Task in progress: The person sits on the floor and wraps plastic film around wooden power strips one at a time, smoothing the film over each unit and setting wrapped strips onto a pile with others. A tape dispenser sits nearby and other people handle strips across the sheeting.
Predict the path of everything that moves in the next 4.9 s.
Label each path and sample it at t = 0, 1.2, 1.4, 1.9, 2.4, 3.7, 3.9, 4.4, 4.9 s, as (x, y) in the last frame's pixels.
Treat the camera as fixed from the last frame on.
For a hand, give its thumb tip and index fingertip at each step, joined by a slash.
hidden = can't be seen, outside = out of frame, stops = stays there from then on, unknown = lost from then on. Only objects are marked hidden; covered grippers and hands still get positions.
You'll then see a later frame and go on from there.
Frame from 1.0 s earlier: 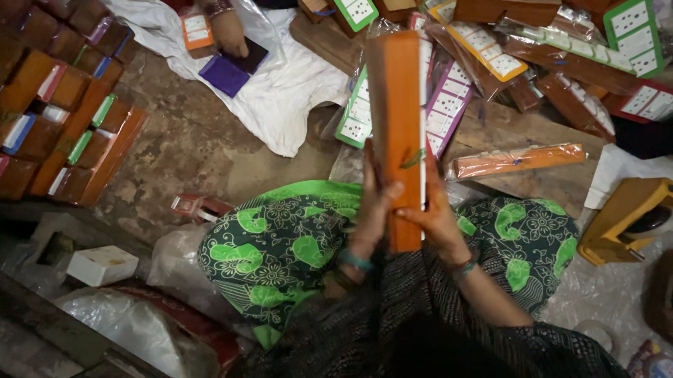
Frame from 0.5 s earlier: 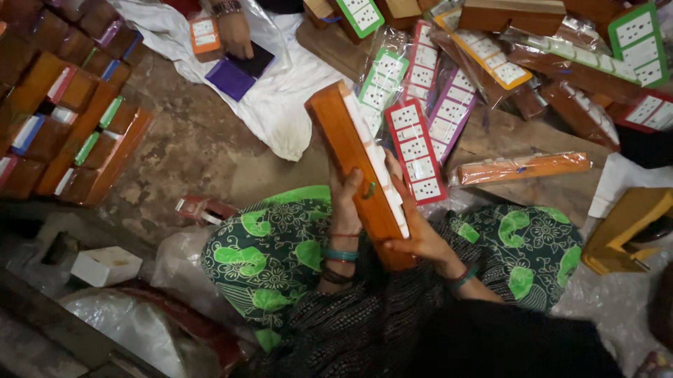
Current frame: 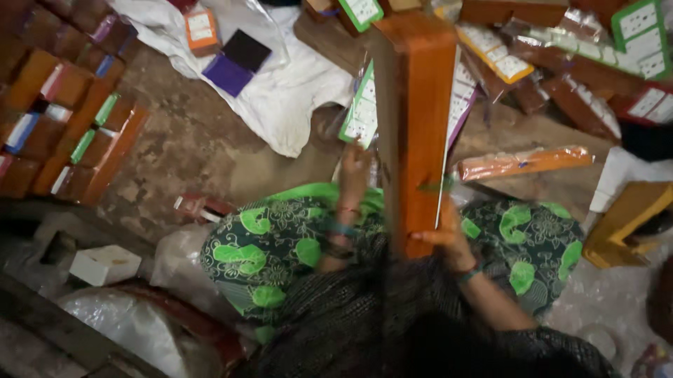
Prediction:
orange wooden power strip with white sockets: (417, 136) (257, 162) (260, 165) (253, 167) stops
left hand: (366, 151)/(357, 132) (386, 138)/(396, 140) (391, 138)/(407, 143) (414, 203)/(408, 184) (458, 200)/(459, 169) (413, 212)/(421, 195) (412, 214)/(420, 196) (413, 213)/(420, 196) (418, 210)/(419, 197)
right hand: (419, 237)/(420, 192) (290, 180)/(263, 144) (291, 190)/(275, 142) (560, 213)/(560, 199) (539, 207)/(547, 204) (425, 228)/(421, 222) (424, 230)/(421, 223) (426, 227)/(422, 220) (493, 220)/(494, 184)

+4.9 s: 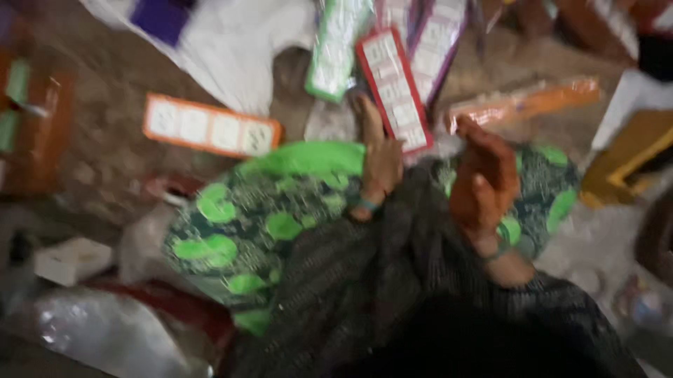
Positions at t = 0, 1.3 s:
left hand: (403, 157)/(403, 142) (491, 107)/(503, 72)
right hand: (480, 182)/(482, 139) (637, 179)/(634, 182)

